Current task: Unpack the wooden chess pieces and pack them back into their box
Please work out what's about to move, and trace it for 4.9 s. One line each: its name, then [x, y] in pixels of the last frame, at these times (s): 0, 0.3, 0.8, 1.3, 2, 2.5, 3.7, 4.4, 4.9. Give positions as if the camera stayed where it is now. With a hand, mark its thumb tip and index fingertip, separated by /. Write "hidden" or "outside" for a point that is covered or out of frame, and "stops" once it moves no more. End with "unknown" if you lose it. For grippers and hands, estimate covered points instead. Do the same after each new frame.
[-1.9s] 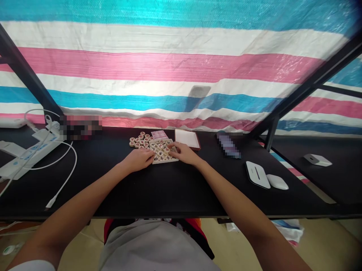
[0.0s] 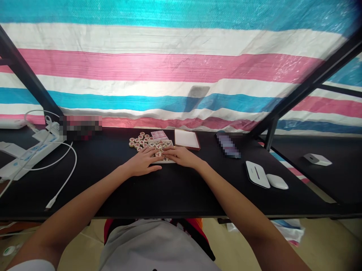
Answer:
left hand: [160, 168]/[164, 159] [159, 162]/[161, 158] [157, 159]/[158, 159] [155, 158]/[157, 155] [143, 158]/[140, 159] [141, 153]/[139, 154] [154, 158]/[150, 161] stops
right hand: [167, 156]/[161, 155] [167, 156]/[161, 155] [167, 156]/[162, 154] [167, 156]/[162, 154] [167, 156]/[162, 154] [167, 156]/[162, 154] [166, 155]/[161, 149] stops

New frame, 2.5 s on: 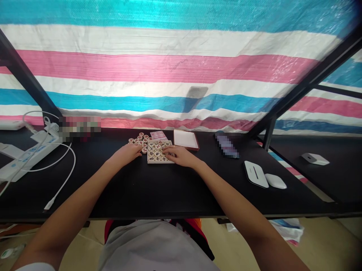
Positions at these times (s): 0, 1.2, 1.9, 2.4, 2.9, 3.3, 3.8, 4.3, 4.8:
left hand: [141, 154]/[138, 155] [154, 159]/[150, 161] [155, 159]/[151, 162] [154, 160]/[151, 163] [154, 160]/[151, 163] [154, 160]/[151, 162] [155, 159]/[155, 154] [155, 159]/[155, 156] [157, 159]/[155, 157]

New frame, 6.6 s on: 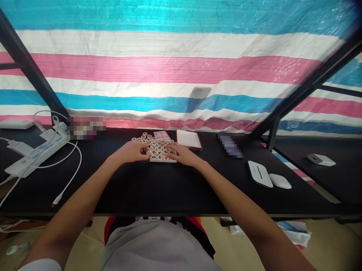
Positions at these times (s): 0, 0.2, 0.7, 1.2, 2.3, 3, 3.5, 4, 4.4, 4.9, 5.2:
left hand: [151, 156]/[146, 155] [147, 159]/[141, 158] [145, 153]/[139, 157] [146, 153]/[139, 158] [149, 158]/[149, 155] [149, 158]/[150, 154] [149, 157]/[150, 153] [148, 158]/[145, 158] stops

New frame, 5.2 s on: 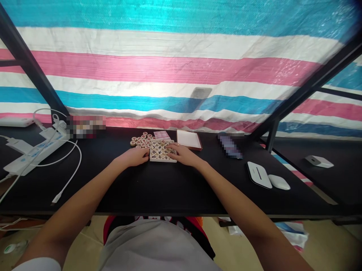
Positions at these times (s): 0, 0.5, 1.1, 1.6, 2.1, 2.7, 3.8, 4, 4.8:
left hand: [148, 157]/[145, 158] [148, 157]/[145, 158] [148, 157]/[145, 158] [148, 158]/[146, 158] [148, 157]/[145, 158] [148, 157]/[145, 158] [147, 157]/[144, 158] [149, 154]/[147, 156] [156, 160]/[151, 163]

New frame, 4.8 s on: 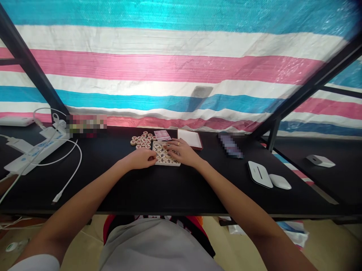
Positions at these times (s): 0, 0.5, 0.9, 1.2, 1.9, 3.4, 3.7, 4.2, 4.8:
left hand: [157, 160]/[151, 163] [157, 158]/[152, 162] [155, 153]/[156, 153] [157, 154]/[157, 153] [154, 153]/[152, 151] [156, 156]/[152, 158] stops
right hand: [169, 152]/[165, 150] [167, 154]/[161, 149] [167, 149]/[161, 144] [163, 153]/[157, 148] [174, 147]/[172, 146] stops

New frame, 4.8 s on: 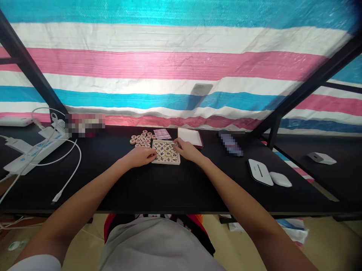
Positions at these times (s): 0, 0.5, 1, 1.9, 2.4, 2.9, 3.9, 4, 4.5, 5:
round wooden chess piece, black character: hidden hidden hidden [174, 145] [172, 144] [176, 138] stops
left hand: [156, 156]/[153, 158] [156, 156]/[153, 158] [154, 153]/[149, 156] [155, 155]/[148, 160] [155, 158]/[147, 163] stops
right hand: [174, 146]/[173, 144] [174, 146]/[173, 143] [174, 146]/[173, 144] [173, 147]/[174, 146] [173, 147]/[173, 147] [178, 138]/[174, 138] [177, 145]/[173, 139] stops

